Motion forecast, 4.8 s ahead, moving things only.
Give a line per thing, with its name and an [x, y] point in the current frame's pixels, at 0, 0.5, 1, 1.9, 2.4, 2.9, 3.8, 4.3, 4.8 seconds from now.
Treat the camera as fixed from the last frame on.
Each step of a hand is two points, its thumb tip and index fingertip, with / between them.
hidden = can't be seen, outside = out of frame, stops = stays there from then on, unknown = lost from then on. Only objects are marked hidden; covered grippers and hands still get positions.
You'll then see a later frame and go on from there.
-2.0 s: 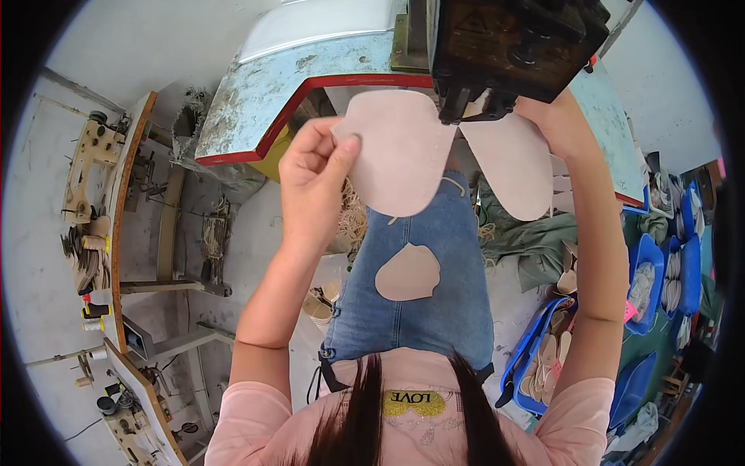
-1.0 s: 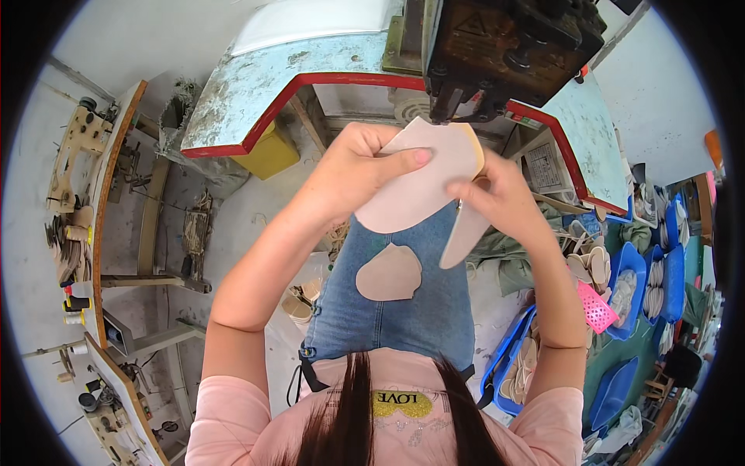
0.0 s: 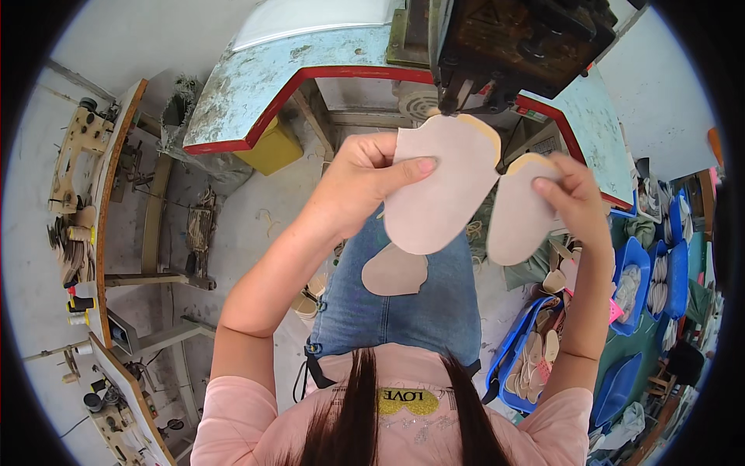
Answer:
pale pink insole piece: [440, 183] [437, 180] [461, 175] [395, 272] stops
pale pink insole piece: [523, 210] [535, 166] [532, 145] [517, 216] [440, 370] [458, 377] [435, 336] [477, 188] [461, 173]
pale pink insole piece: hidden hidden hidden hidden [469, 329] [512, 339] [523, 281] [527, 236] [502, 225]
pale pink insole piece: hidden hidden hidden hidden [513, 312] [575, 327] [556, 306] [540, 290] [507, 273]
left hand: [433, 163]/[440, 159] [417, 177]/[425, 162] [441, 195]/[446, 174] [395, 259]/[396, 240] [414, 364]/[429, 352] [424, 369]/[442, 363] [441, 274]/[448, 260] [462, 157]/[473, 157] [445, 138]/[456, 146]
right hand: [535, 185]/[535, 182] [531, 117]/[528, 116] [519, 84]/[519, 68] [488, 178]/[486, 173] [572, 241]/[586, 244] [685, 275]/[680, 268] [471, 318]/[473, 268] [549, 216]/[546, 199] [524, 210]/[521, 198]

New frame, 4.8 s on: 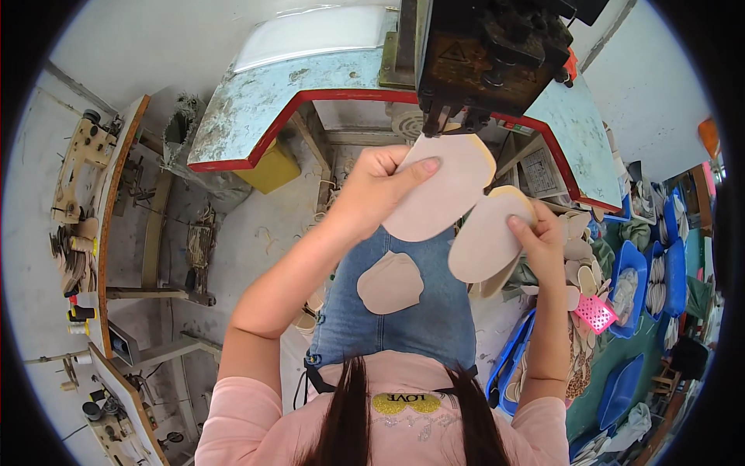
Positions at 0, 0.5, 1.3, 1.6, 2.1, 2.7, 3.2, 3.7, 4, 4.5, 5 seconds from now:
pale pink insole piece: [439, 186] [428, 197] [446, 187] [389, 165] [389, 282] [389, 282] [389, 282] [389, 282] [389, 282] hidden hidden
pale pink insole piece: [491, 235] [500, 225] [511, 151] [489, 172] [451, 180] [422, 197] [437, 196] [447, 191] [406, 178] [389, 280] [389, 280]
pale pink insole piece: [498, 280] [516, 252] [553, 176] [535, 195] [477, 230] [489, 231] [523, 201] [513, 152] [504, 161] [463, 180] [408, 187]
pale pink insole piece: hidden hidden hidden hidden hidden hidden hidden [549, 180] [547, 185] [496, 227] [431, 236]
left hand: [432, 156]/[443, 163] [415, 173]/[426, 166] [421, 206]/[428, 192] [351, 147]/[352, 131] [400, 226]/[400, 213] [418, 167]/[428, 165] [420, 177]/[428, 171] [423, 207]/[430, 190] [378, 174]/[383, 160] [402, 251]/[404, 234] [415, 160]/[420, 165]
right hand: [511, 219]/[509, 209] [519, 196]/[516, 190] [498, 83]/[488, 77] [489, 110]/[487, 108] [483, 151]/[488, 153] [504, 209]/[496, 199] [533, 162]/[530, 159] [508, 79]/[504, 76] [499, 96]/[494, 81] [491, 146]/[498, 148] [455, 225]/[444, 202]

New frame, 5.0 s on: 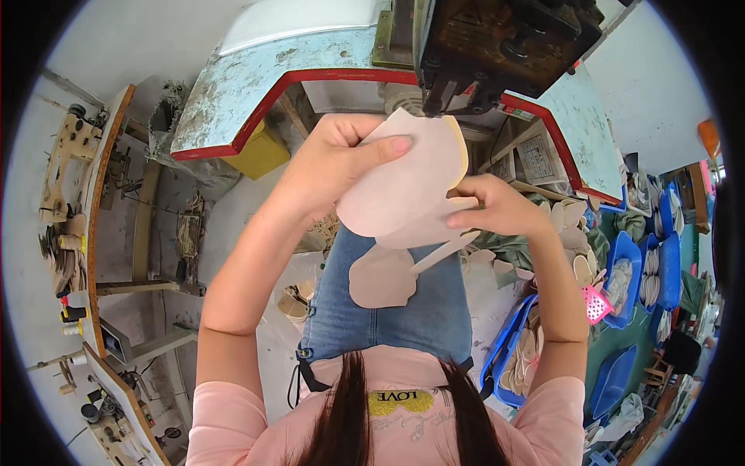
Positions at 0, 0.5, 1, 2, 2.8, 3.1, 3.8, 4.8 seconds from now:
pale pink insole piece: [405, 172] [423, 178] [429, 172] [382, 274] [382, 274] [382, 274] hidden hidden
pale pink insole piece: [428, 226] [526, 174] [514, 142] [412, 173] [444, 178] [421, 171] [380, 276] [380, 276]
pale pink insole piece: [445, 252] hidden hidden [436, 224] [527, 144] [514, 140] [439, 165] [427, 182]
pale pink insole piece: hidden hidden hidden hidden hidden hidden [461, 222] [529, 154]
left hand: [413, 142]/[418, 148] [394, 165]/[403, 156] [395, 183]/[402, 167] [423, 142]/[430, 147] [418, 191]/[428, 175] [388, 181]/[397, 164] [401, 165]/[407, 170] [404, 183]/[412, 171]
right hand: [453, 213]/[441, 188] [523, 124]/[521, 124] [502, 78]/[499, 58] [448, 185]/[439, 162] [515, 77]/[510, 70] [505, 76]/[498, 58] [481, 138]/[488, 147] [518, 92]/[516, 85]

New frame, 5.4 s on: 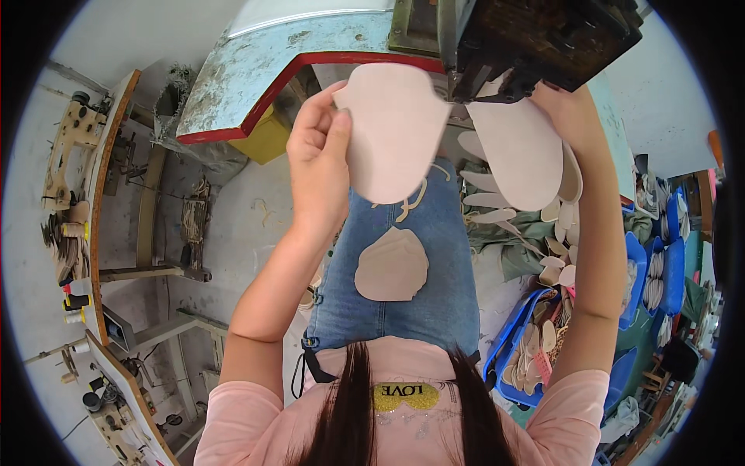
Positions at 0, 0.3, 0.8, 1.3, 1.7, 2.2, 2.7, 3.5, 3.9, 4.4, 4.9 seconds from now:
pale pink insole piece: [390, 132] [397, 266] [397, 266] [397, 266] [397, 266] hidden hidden hidden hidden hidden hidden
pale pink insole piece: [519, 149] [487, 157] [432, 158] [456, 170] [476, 163] [400, 244] [392, 266] [392, 266] [392, 266] hidden hidden
pale pink insole piece: [570, 172] [524, 210] [452, 208] [549, 165] [540, 126] [522, 153] [442, 155] [444, 165] [444, 161] [398, 264] [394, 265]
pale pink insole piece: hidden hidden hidden hidden hidden [576, 192] [462, 208] [546, 151] [532, 135] [507, 161] [434, 158]
left hand: [353, 114]/[357, 94] [397, 244]/[400, 226] [441, 125]/[444, 131] [426, 144]/[432, 134] [444, 180]/[450, 158] [394, 209]/[401, 200] [443, 124]/[442, 134] [413, 160]/[421, 158] [406, 166]/[413, 156] [405, 238]/[409, 231] [448, 124]/[453, 133]
right hand: [517, 74]/[521, 71] [512, 108]/[518, 109] [464, 174]/[459, 157] [547, 118]/[549, 119] [541, 65]/[537, 49] [526, 85]/[525, 82] [482, 137]/[483, 134] [534, 101]/[541, 93] [537, 75]/[536, 62] [512, 106]/[519, 111] [475, 153]/[476, 139]

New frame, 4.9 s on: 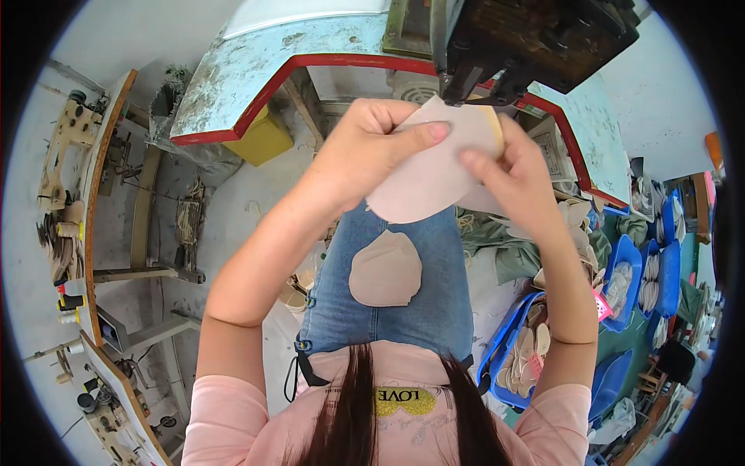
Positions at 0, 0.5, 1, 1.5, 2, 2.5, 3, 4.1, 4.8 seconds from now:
pale pink insole piece: [431, 161] [461, 177] [460, 172] [383, 137] [396, 274] stops
pale pink insole piece: [483, 200] [558, 194] [541, 143] [512, 151] [414, 258] [387, 347] [407, 332] [489, 167] [440, 167]
pale pink insole piece: hidden hidden hidden hidden [462, 229] [426, 340] [487, 312] [531, 230] [491, 210]
left hand: [445, 127]/[450, 135] [441, 150]/[448, 145] [427, 181]/[436, 169] [358, 132]/[362, 117] [397, 277]/[407, 258] [376, 348]/[386, 344] [395, 332]/[407, 325] [471, 141]/[475, 150] [432, 143]/[437, 140]
right hand: [472, 156]/[473, 142] [563, 157]/[559, 151] [539, 82]/[538, 77] [518, 90]/[517, 87] [436, 255]/[438, 246] [548, 285]/[547, 284] unknown

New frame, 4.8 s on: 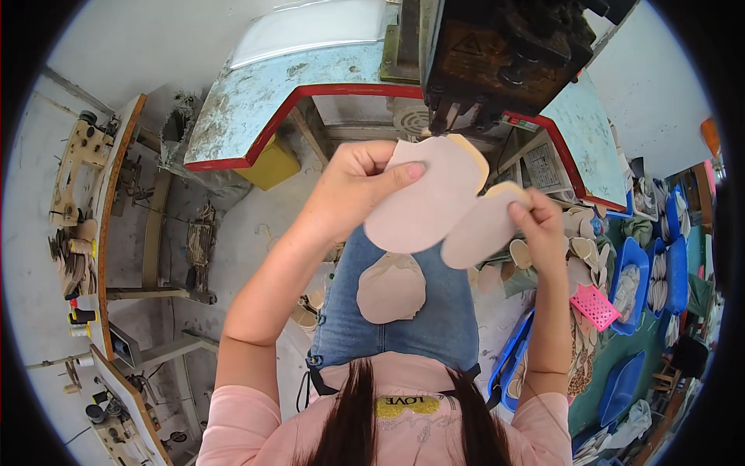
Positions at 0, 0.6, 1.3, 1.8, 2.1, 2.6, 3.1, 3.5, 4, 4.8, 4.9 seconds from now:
pale pink insole piece: [426, 193] [442, 190] [395, 258] [391, 290] [391, 290] [391, 290] [391, 290] [391, 290] hidden hidden hidden
pale pink insole piece: [485, 226] [521, 165] [494, 186] [435, 183] [412, 187] [429, 198] [442, 190] [400, 226] [389, 289] stops
pale pink insole piece: hidden hidden hidden [443, 241] [433, 246] [528, 182] [517, 148] [493, 180] [443, 177] [430, 191] [440, 192]
pale pink insole piece: hidden hidden hidden hidden hidden hidden hidden [545, 209] [461, 237] [528, 169] [527, 162]
left hand: [423, 170]/[428, 166] [416, 199]/[421, 187] [381, 230]/[387, 216] [424, 168]/[430, 175] [418, 168]/[425, 170] [411, 184]/[418, 169] [418, 204]/[423, 187] [376, 209]/[383, 193] [430, 163]/[433, 171] [404, 185]/[412, 179] [413, 199]/[420, 191]
right hand: [511, 206]/[509, 206] [517, 101]/[513, 98] [499, 125]/[499, 124] [470, 162]/[480, 166] [456, 228]/[449, 208] [526, 134]/[527, 134] [509, 78]/[505, 58] [494, 116]/[497, 117] [470, 163]/[474, 157] [519, 120]/[527, 119] [516, 101]/[516, 96]

